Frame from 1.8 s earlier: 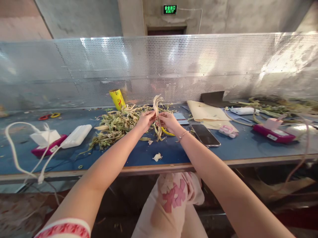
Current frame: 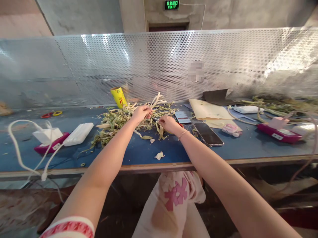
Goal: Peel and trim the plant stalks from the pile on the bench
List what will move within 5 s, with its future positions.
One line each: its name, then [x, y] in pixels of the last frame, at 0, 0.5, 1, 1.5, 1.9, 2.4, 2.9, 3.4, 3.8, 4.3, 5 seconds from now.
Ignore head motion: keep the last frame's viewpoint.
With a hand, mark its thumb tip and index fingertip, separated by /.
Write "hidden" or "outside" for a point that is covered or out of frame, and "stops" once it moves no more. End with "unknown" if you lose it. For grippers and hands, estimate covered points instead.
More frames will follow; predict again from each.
pale dried plant stalk: [153, 106] [156, 112] [152, 108] [151, 106] [154, 107] [159, 112] [161, 113] [160, 108] [163, 110] [160, 108] [162, 108]
left hand: [154, 109]/[152, 112] [157, 117]/[155, 118] [152, 112]/[152, 114] [152, 106]/[153, 107] [155, 110]/[155, 112] [159, 117]/[162, 116] [163, 121]/[164, 120] [156, 112]/[158, 112] [158, 115]/[160, 114] [158, 111]/[158, 112] [161, 110]/[159, 114]
right hand: [160, 122]/[159, 125] [171, 110]/[170, 111] [178, 108]/[179, 109] [156, 117]/[155, 121] [161, 114]/[161, 113] [163, 112]/[160, 112] [165, 112]/[163, 114] [166, 113]/[163, 115] [161, 115]/[158, 114] stops

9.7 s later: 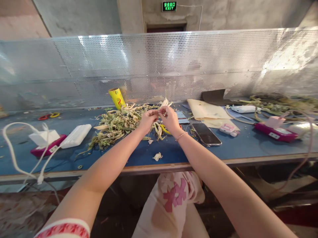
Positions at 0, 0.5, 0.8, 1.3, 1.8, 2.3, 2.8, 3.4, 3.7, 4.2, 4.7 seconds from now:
pale dried plant stalk: [163, 106] [160, 107] [159, 107] [155, 106] [154, 107] [153, 107] [154, 108] [152, 107] [159, 108] [164, 109] [165, 110]
left hand: [160, 116]/[159, 114] [158, 111]/[157, 111] [157, 111]/[155, 111] [155, 109]/[151, 111] [153, 110]/[150, 111] [151, 110]/[149, 111] [152, 113]/[151, 112] [150, 110]/[150, 112] [156, 115]/[155, 116] [160, 115]/[159, 115] [163, 114]/[161, 114]
right hand: [160, 113]/[160, 113] [159, 116]/[161, 116] [159, 114]/[160, 118] [160, 114]/[163, 120] [157, 118]/[162, 124] [156, 121]/[161, 125] [156, 123]/[162, 126] [157, 117]/[163, 122] [158, 115]/[158, 117] [162, 112]/[160, 113] [164, 112]/[161, 112]

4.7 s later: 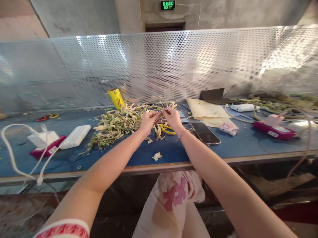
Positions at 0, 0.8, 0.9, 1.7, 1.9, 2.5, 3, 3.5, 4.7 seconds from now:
pale dried plant stalk: [164, 110] [157, 106] [157, 106] [154, 107] [155, 108] [152, 105] [153, 107] [154, 106] [159, 106]
left hand: [162, 114]/[160, 114] [156, 111]/[154, 111] [156, 111]/[154, 111] [159, 116]/[159, 112] [159, 116]/[159, 112] [156, 115]/[157, 113] [157, 116]/[158, 116] stops

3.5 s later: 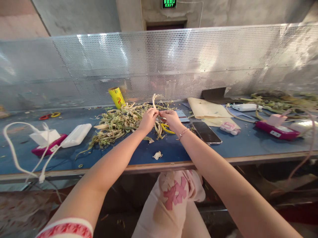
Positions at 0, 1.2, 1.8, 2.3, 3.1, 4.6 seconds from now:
pale dried plant stalk: [155, 105] [160, 105] [160, 106] [162, 110] [158, 108] [145, 107]
left hand: [157, 114]/[159, 115] [161, 114]/[160, 115] [164, 117]/[162, 118] [163, 113]/[161, 120] [166, 116]/[159, 124] [149, 111]/[148, 116]
right hand: [158, 113]/[159, 114] [164, 108]/[166, 110] [166, 108]/[168, 110] [163, 108]/[165, 110] [161, 107]/[162, 111] [169, 129]/[168, 122]

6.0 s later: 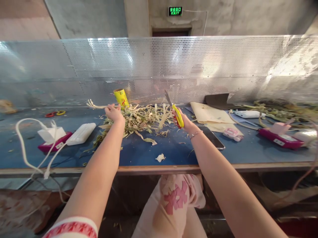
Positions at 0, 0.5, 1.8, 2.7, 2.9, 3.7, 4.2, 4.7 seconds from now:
pale dried plant stalk: [100, 106] [116, 96] [136, 103] [145, 104] [142, 104] stops
scissors with yellow and red handles: [175, 112] [174, 124] [175, 113] [176, 118] [172, 119] [167, 124] stops
left hand: [108, 106]/[112, 106] [125, 98]/[127, 103] [139, 109]/[139, 114] [148, 112]/[147, 115] [147, 109]/[145, 113] [147, 109]/[142, 109] stops
right hand: [173, 109]/[174, 111] [173, 117]/[168, 125] [172, 115]/[173, 108] [170, 119]/[171, 118] [166, 122]/[167, 117] [160, 125]/[161, 121] stops

